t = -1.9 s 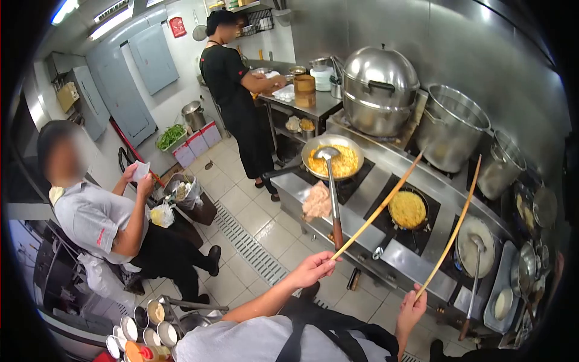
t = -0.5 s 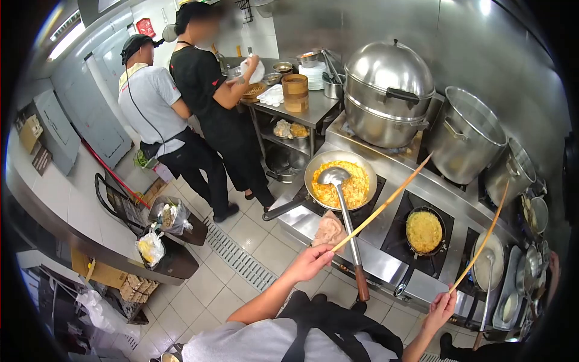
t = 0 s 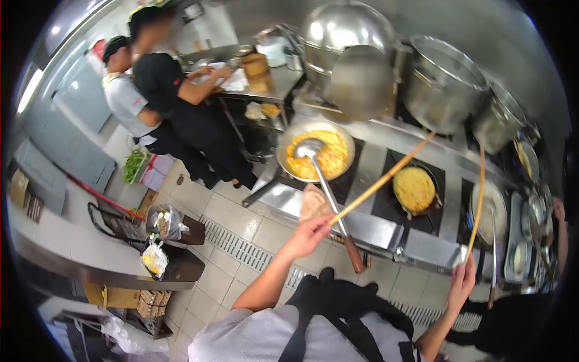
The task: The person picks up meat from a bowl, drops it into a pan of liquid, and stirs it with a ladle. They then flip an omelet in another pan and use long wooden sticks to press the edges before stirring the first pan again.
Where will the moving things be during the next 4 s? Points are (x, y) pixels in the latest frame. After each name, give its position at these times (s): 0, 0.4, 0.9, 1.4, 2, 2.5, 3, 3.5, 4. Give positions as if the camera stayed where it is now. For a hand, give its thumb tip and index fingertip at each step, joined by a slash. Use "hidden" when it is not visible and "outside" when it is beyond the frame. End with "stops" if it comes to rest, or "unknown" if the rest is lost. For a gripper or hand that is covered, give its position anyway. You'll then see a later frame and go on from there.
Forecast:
long wooden chopstick: (375, 186) (391, 192) (403, 179) (396, 176) (392, 176) (390, 180) (400, 181) stops
long wooden chopstick: (478, 217) (478, 223) (474, 217) (473, 214) (469, 208) (462, 202) (462, 206) (461, 210) (461, 227)
left hand: (329, 228)/(334, 217) (356, 197)/(365, 191) (372, 179)/(383, 174) (367, 175)/(375, 171) (363, 176)/(371, 172) (367, 178)/(367, 176) (376, 173)/(373, 172) (370, 172)/(376, 172) (372, 168)/(376, 169)
right hand: (463, 265)/(469, 252) (495, 251)/(493, 239) (477, 224)/(473, 218) (477, 220)/(474, 219) (472, 213)/(468, 211) (466, 207)/(463, 207) (465, 210)/(462, 209) (465, 213)/(462, 211) (465, 229)/(462, 228)

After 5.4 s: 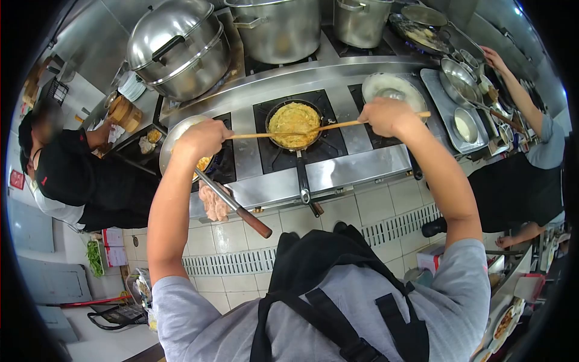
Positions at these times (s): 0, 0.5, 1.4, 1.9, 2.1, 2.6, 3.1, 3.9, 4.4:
long wooden chopstick: (252, 136) (247, 144) (250, 119) (264, 120) (258, 125) (258, 129) (246, 123) (237, 134) (243, 138)
long wooden chopstick: (364, 121) (363, 123) (369, 112) (360, 124) (359, 137) (347, 146) (345, 129) (346, 127) (357, 124)
left hand: (215, 140)/(230, 135) (213, 151)/(226, 145) (219, 132)/(230, 125) (217, 134)/(229, 125) (217, 134)/(228, 127) (234, 134)/(245, 128) (217, 137)/(225, 132) (198, 152)/(211, 143) (204, 154)/(216, 145)
right hand: (383, 123)/(368, 122) (382, 123)/(365, 122) (377, 117)/(373, 115) (357, 131)/(359, 133) (358, 145)/(359, 141) (338, 153)/(341, 148) (338, 142)/(341, 135) (351, 131)/(350, 130) (360, 126)/(358, 126)

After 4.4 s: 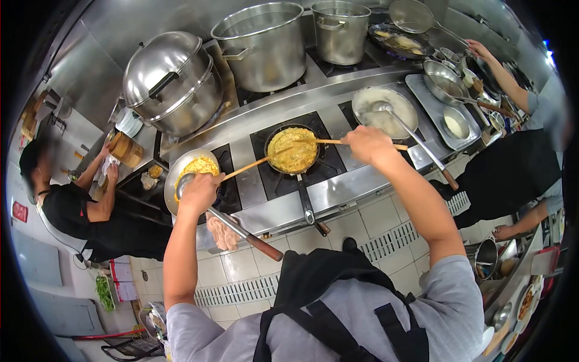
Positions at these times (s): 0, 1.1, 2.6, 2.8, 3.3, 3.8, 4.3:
long wooden chopstick: (246, 167) (246, 176) (257, 170) (258, 171) (260, 170) (248, 165) (244, 164)
long wooden chopstick: (353, 142) (357, 148) (366, 153) (371, 156) (370, 145) (359, 148) (356, 153)
left hand: (210, 186)/(221, 176) (207, 194)/(215, 187) (210, 188)/(217, 181) (209, 192)/(216, 184) (221, 189)/(230, 179) (219, 188)/(226, 178) (210, 186)/(216, 181)
right hand: (356, 143)/(354, 143) (364, 150)/(359, 150) (372, 160)/(369, 158) (380, 162)/(377, 160) (375, 150)/(373, 151) (366, 152)/(359, 150) (354, 160)/(354, 162)

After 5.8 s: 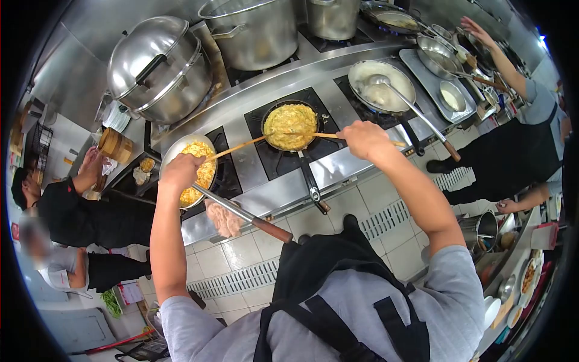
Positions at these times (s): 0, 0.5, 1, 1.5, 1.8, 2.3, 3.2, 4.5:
long wooden chopstick: (231, 149) (236, 145) (262, 135) (254, 128) (245, 131) (434, 129) (508, 278) (518, 254)
long wooden chopstick: (348, 137) (355, 119) (376, 109) (365, 101) (378, 119) (487, 180) (508, 280) (517, 257)
left hand: (193, 169)/(203, 159) (198, 167)/(207, 158) (211, 162)/(220, 153) (207, 163)/(213, 153) (193, 181)/(199, 167) (286, 183)/(292, 156) (476, 267)/(475, 263) (441, 216)/(435, 214)
right hand: (350, 138)/(348, 138) (363, 123)/(355, 122) (374, 115)/(367, 114) (362, 109)/(358, 111) (391, 146)/(382, 134) (443, 210)/(439, 203) (480, 267)/(476, 266) (502, 277)/(500, 275)

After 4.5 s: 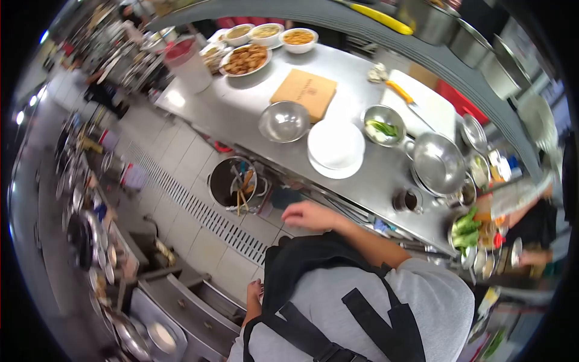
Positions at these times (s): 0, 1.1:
left hand: (260, 277)/(262, 280) (382, 330)/(378, 328)
right hand: (290, 223)/(287, 219) (332, 288)/(329, 291)

